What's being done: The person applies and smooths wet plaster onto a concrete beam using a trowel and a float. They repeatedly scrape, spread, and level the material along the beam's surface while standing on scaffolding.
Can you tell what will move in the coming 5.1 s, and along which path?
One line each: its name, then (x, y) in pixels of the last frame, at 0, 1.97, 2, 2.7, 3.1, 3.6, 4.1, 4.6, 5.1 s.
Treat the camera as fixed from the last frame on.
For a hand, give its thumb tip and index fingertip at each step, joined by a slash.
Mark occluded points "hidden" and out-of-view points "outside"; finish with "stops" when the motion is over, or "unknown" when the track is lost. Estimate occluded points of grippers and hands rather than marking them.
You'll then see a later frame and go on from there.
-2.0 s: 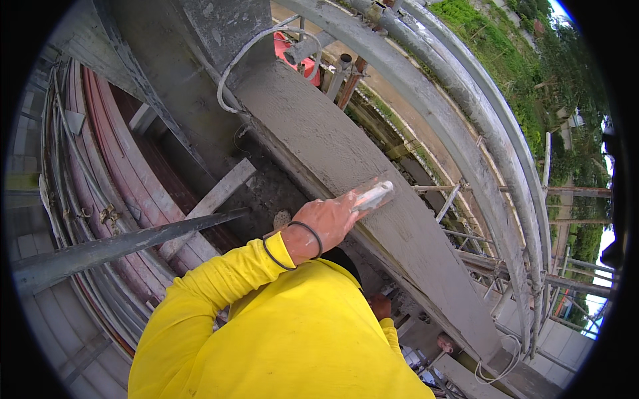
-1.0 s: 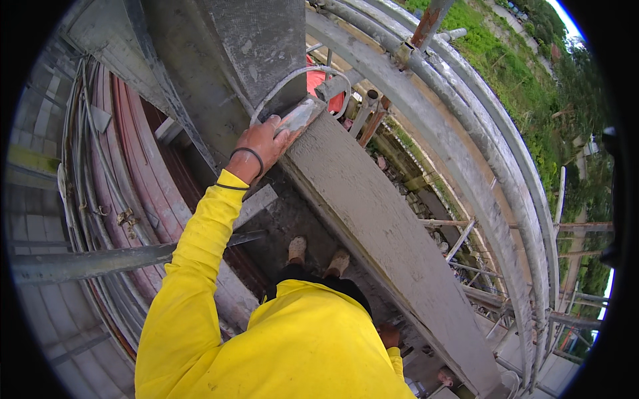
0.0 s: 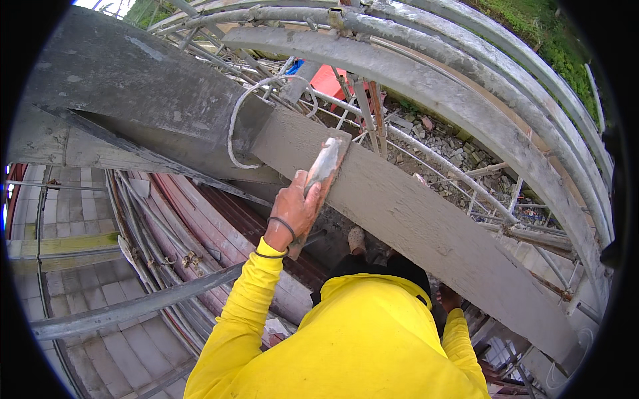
wooden plastering float with a grey-white handle: (318, 185) (464, 283) (464, 279) (337, 183) (448, 258) (288, 159) (313, 171) (277, 142) (288, 147)
left hand: (318, 185)/(308, 180) (466, 286)/(469, 262) (469, 284)/(473, 259) (347, 168)/(337, 166) (451, 266)/(450, 242) (288, 147)/(281, 140) (317, 163)/(307, 152) (275, 140)/(267, 136) (289, 144)/(281, 138)
right hand: (439, 287)/(437, 287) (385, 323)/(383, 320) (389, 324)/(387, 322) (373, 323)/(372, 320) (400, 321)/(398, 318) (394, 327)/(395, 324) (414, 330)/(413, 326) (400, 331)/(398, 329) (403, 328)/(403, 325)

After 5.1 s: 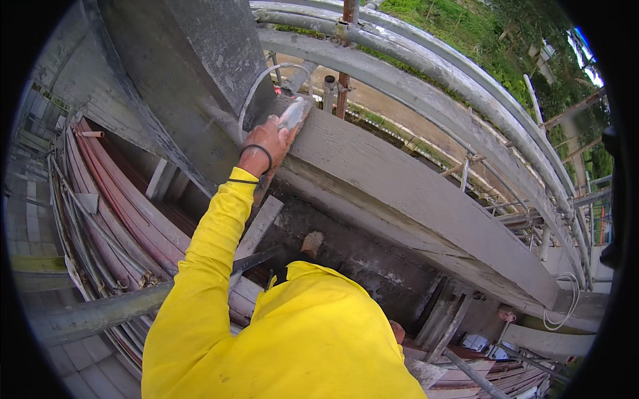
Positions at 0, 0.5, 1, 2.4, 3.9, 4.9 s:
wooden plastering float with a grey-white handle: (284, 135) (419, 226) (299, 141) (343, 133) (411, 207) (350, 173)
left hand: (287, 130)/(275, 127) (424, 215)/(416, 206) (309, 129)/(300, 126) (357, 126)/(347, 123) (415, 200)/(406, 188) (354, 165)/(346, 155)
right hand: (391, 321)/(389, 318) (376, 316)/(374, 314) (365, 331)/(365, 327) (353, 359)/(356, 357) (412, 325)/(410, 322) (387, 325)/(386, 322)

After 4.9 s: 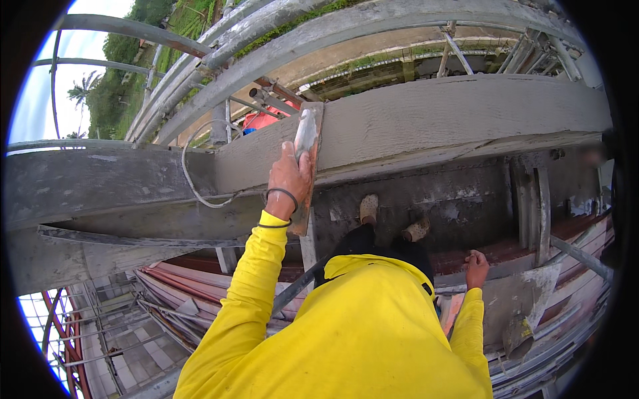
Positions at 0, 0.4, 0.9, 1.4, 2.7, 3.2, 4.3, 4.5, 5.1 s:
wooden plastering float with a grey-white handle: (305, 160) (295, 161) (270, 192) (310, 177) (457, 198) (461, 140) (513, 130) (421, 144) (432, 162)
left hand: (301, 152)/(290, 150) (298, 153)/(287, 151) (261, 195)/(267, 189) (298, 181)/(309, 173) (446, 227)/(453, 205) (305, 214)/(310, 204) (263, 214)/(266, 211) (272, 220)/(274, 218) (396, 182)/(429, 145)
right hand: (472, 254)/(470, 250) (476, 247)/(474, 243) (481, 242)/(478, 240) (503, 222)/(500, 221) (469, 207)/(458, 200) (479, 136)/(466, 141) (536, 131)/(523, 129) (434, 138)/(425, 141) (425, 173)/(405, 180)

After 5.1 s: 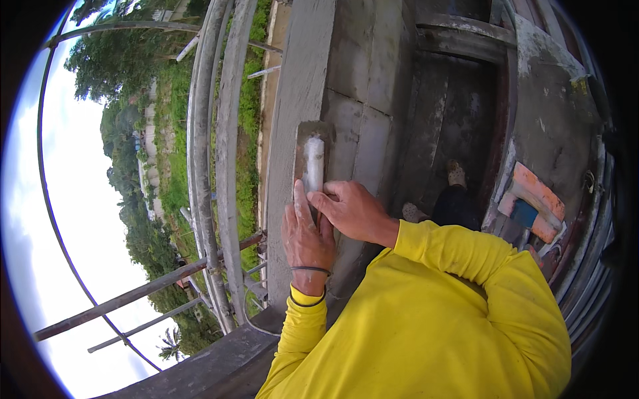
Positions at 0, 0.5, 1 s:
wooden plastering float with a grey-white handle: (315, 180) (284, 261) (291, 153)
left hand: (323, 214)/(295, 181) (283, 268)/(279, 257) (289, 157)/(278, 154)
right hand: (311, 195)/(323, 207) (474, 161)/(467, 158) (497, 224)/(493, 222)

